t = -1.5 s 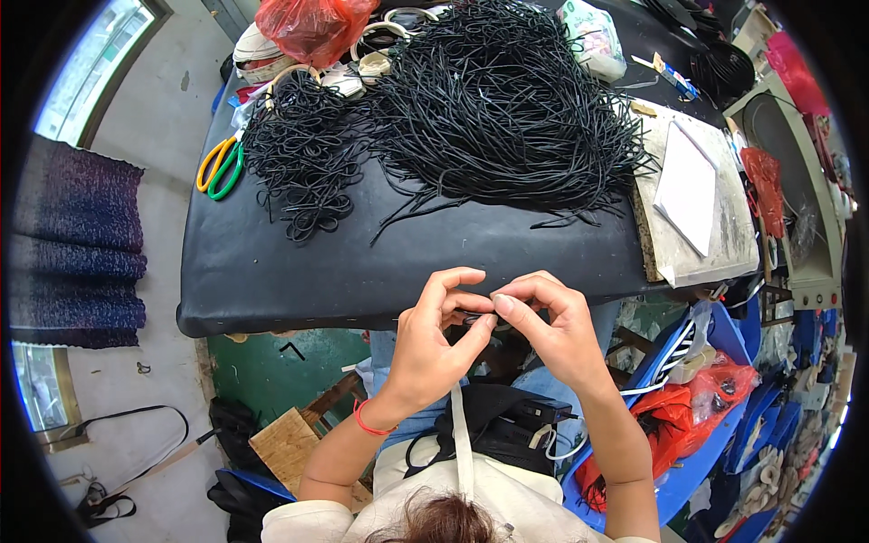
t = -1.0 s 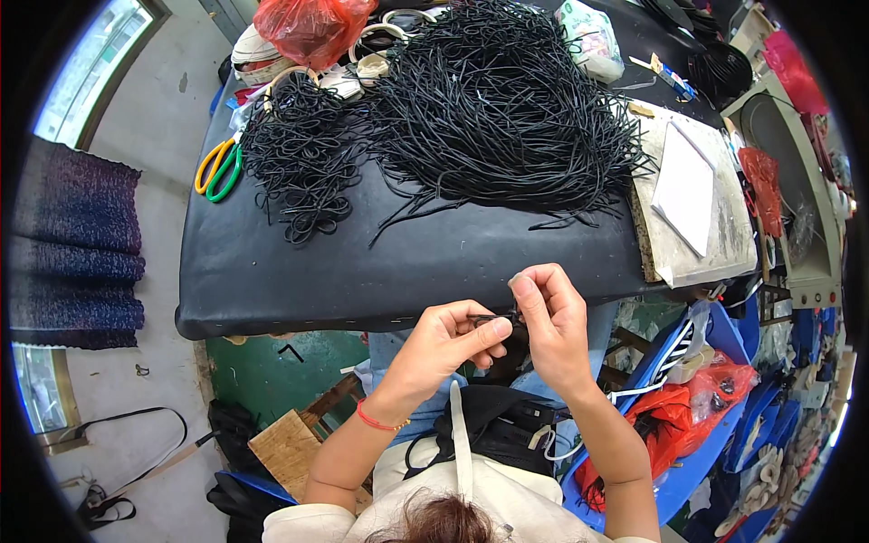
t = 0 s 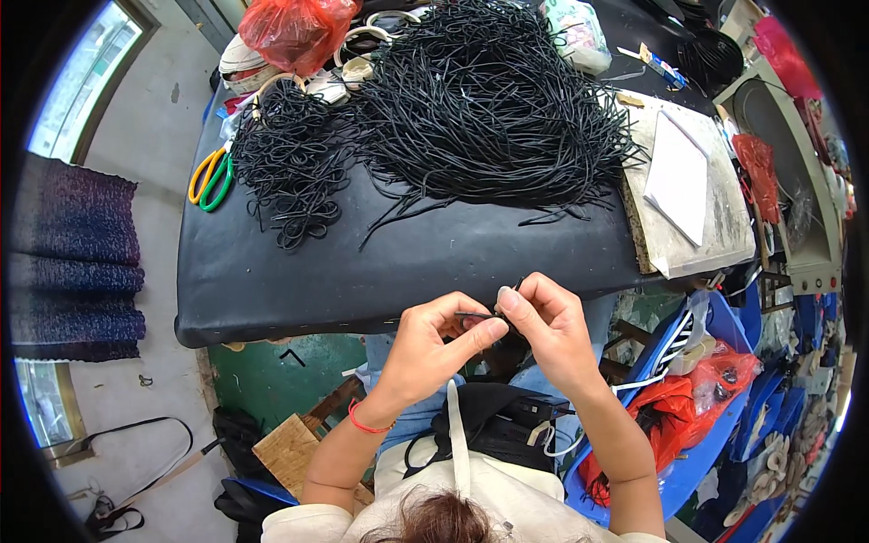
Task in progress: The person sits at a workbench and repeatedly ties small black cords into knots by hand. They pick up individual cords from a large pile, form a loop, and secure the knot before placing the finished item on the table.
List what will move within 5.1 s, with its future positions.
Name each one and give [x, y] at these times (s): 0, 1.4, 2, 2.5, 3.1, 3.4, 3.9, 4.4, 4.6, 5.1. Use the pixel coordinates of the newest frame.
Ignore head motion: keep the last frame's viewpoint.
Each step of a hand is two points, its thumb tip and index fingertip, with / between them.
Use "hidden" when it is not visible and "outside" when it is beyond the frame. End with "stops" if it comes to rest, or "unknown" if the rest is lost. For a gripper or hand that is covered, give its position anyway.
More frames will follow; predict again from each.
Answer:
black cord: [492, 314] [500, 312] [498, 306] [488, 288] [470, 278] [483, 293] [475, 282] [486, 289] [487, 286] [499, 294]
left hand: [494, 328]/[495, 321] [504, 324]/[499, 315] [492, 301]/[492, 306] [425, 274]/[474, 285] [468, 282]/[482, 273] [485, 300]/[500, 303] [464, 281]/[471, 267] [460, 286]/[472, 278] [457, 286]/[469, 279] [483, 302]/[487, 283]
right hand: [505, 294]/[512, 317] [504, 289]/[506, 295] [501, 287]/[509, 300] [556, 245]/[504, 272] [513, 284]/[508, 279] [498, 274]/[485, 285] [508, 295]/[502, 278] [508, 302]/[498, 287] [523, 288]/[508, 279] [527, 276]/[505, 281]

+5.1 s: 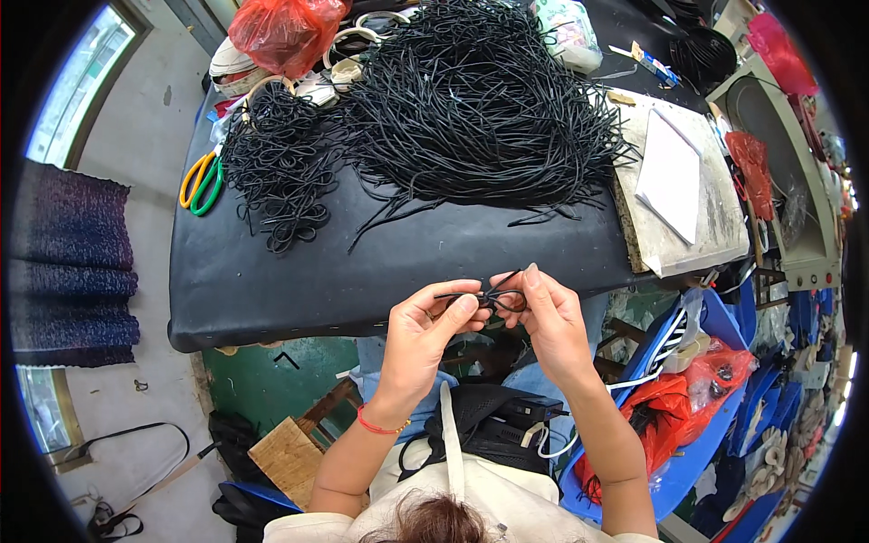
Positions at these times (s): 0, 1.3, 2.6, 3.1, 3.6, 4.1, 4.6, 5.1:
black cord: [532, 221] [538, 218] [449, 262] [460, 278] [460, 277] [478, 280] [482, 296] [481, 280]
left hand: [474, 304]/[478, 285] [294, 220]/[280, 194] [448, 277]/[461, 265] [447, 279]/[464, 277] [446, 284]/[455, 275] [463, 290]/[480, 267] [466, 299]/[471, 283] [470, 298]/[464, 282]
right hand: [518, 278]/[496, 283] [558, 232]/[555, 216] [476, 284]/[465, 262] [487, 291]/[485, 272] [510, 309]/[503, 289] [492, 307]/[489, 293] [493, 327]/[481, 307] [481, 303]/[493, 298]

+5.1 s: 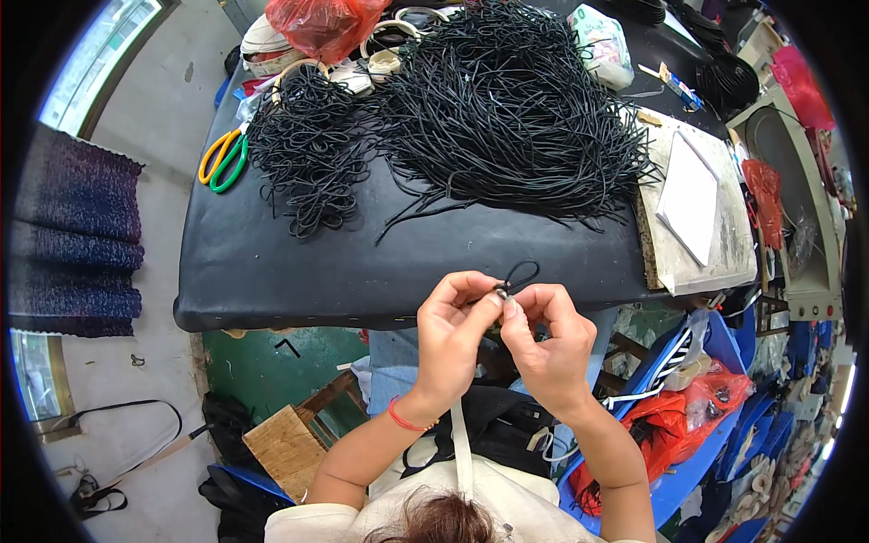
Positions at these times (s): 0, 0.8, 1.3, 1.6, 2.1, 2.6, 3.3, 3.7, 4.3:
black cord: [511, 282] [504, 323] [518, 313] [509, 319] [526, 322] [523, 291] [516, 294] [520, 312] [520, 292]
left hand: [497, 299]/[492, 283] [510, 335]/[506, 288] [510, 332]/[508, 319] [511, 330]/[502, 330] [519, 343]/[526, 330] [513, 291]/[519, 292] [513, 281]/[525, 284] [527, 315]/[535, 325] [514, 302]/[517, 283]
right hand: [508, 305]/[520, 301] [519, 289]/[515, 294] [552, 267]/[543, 290] [517, 297]/[520, 328] [535, 279]/[536, 312] [543, 274]/[539, 299] [554, 277]/[549, 280] [538, 276]/[522, 298] [539, 299]/[531, 291]

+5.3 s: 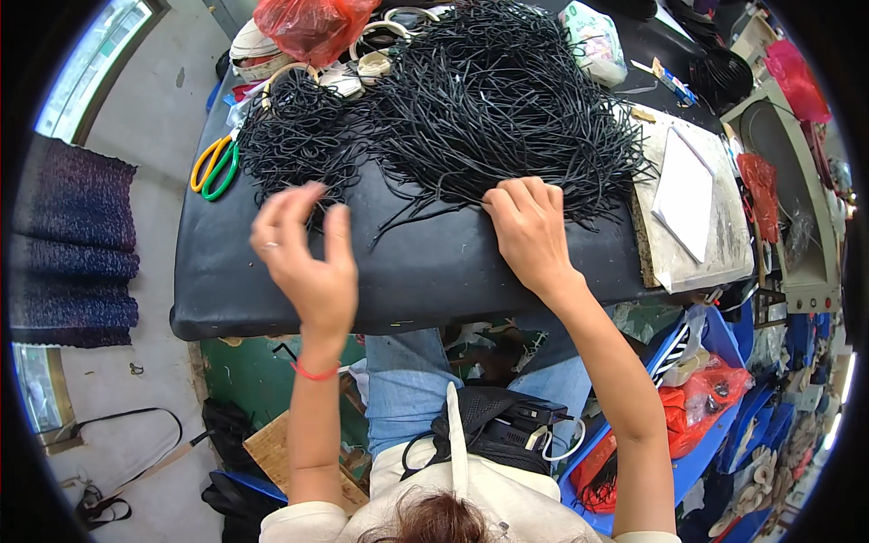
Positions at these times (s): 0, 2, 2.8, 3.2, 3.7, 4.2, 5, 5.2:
black cord: [482, 205] [492, 283] [495, 289] [498, 282] [500, 289] [487, 289] [494, 292] [479, 313]
left hand: [340, 211]/[318, 190] [487, 297]/[495, 297] [480, 299]/[490, 283] [484, 297]/[487, 278] [489, 307]/[486, 288] [481, 301]/[477, 285] [492, 304]/[479, 285] [494, 320]/[486, 297]
right hand: [501, 214]/[495, 206] [519, 298]/[517, 279] [506, 329]/[488, 311] [499, 303]/[506, 300] [497, 297]/[520, 263] [494, 306]/[500, 294] [501, 290]/[511, 268] [500, 303]/[500, 298]

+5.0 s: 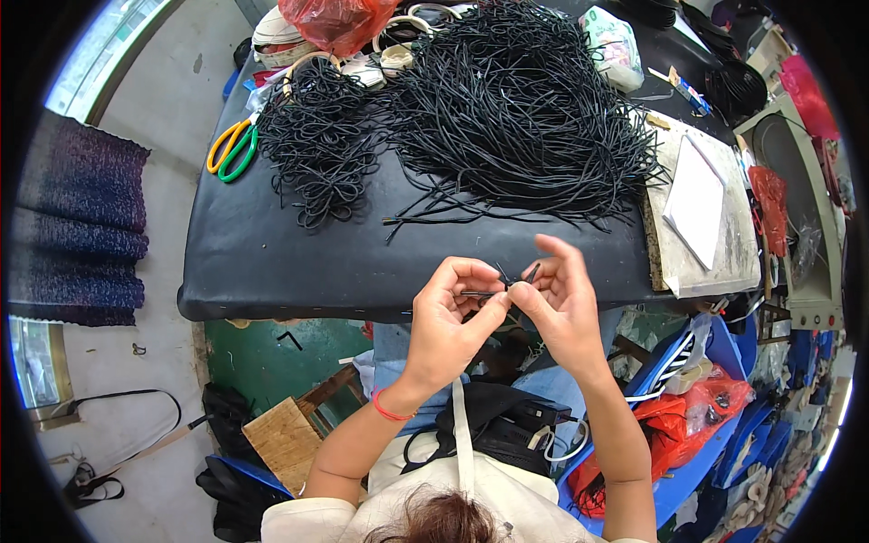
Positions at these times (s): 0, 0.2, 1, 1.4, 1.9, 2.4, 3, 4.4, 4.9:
black cord: [508, 284] [492, 304] [523, 307] [530, 300] [536, 311] [533, 315] [524, 299] [519, 323] [521, 315]
left hand: [506, 296]/[494, 276] [507, 311]/[500, 289] [521, 321]/[525, 314] [523, 325]/[529, 308] [537, 330]/[535, 309] [514, 328]/[517, 317] [521, 305]/[522, 293] [517, 318]/[520, 324] [519, 318]/[525, 318]
right hand: [516, 282]/[526, 261] [514, 296]/[513, 291] [537, 276]/[534, 303] [536, 259]/[535, 290] [544, 281]/[541, 295] [555, 293]/[543, 292] [531, 314]/[528, 303] [545, 289]/[529, 303] [556, 274]/[533, 298]

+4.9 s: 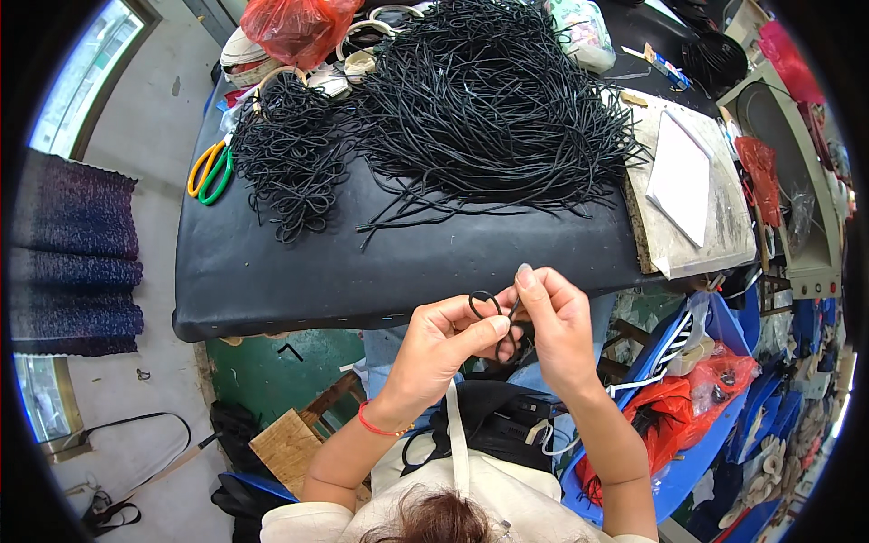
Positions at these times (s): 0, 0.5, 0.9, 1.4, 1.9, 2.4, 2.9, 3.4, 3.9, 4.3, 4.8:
black cord: [500, 312] [499, 292] [489, 297] hidden hidden hidden hidden hidden hidden hidden hidden
black cord: hidden hidden hidden [460, 209] [463, 266] [463, 245] [474, 265] [487, 282] [485, 267] [497, 279] [493, 295]
left hand: [497, 316]/[505, 315] [490, 302]/[494, 294] [486, 307]/[487, 306] [339, 209]/[314, 191] [436, 275]/[444, 258] [457, 256]/[477, 244] [463, 263]/[481, 267] [470, 291]/[482, 276] [477, 285]/[491, 263] [482, 293]/[485, 273] [486, 307]/[466, 271]
right hand: [532, 267]/[511, 293] [518, 294]/[511, 291] [499, 307]/[498, 297] [477, 210]/[480, 208] [494, 268]/[490, 249] [492, 272]/[487, 250] [507, 283]/[501, 264] [520, 314]/[504, 289] [507, 307]/[499, 287] [503, 309]/[495, 294] [498, 285]/[512, 260]

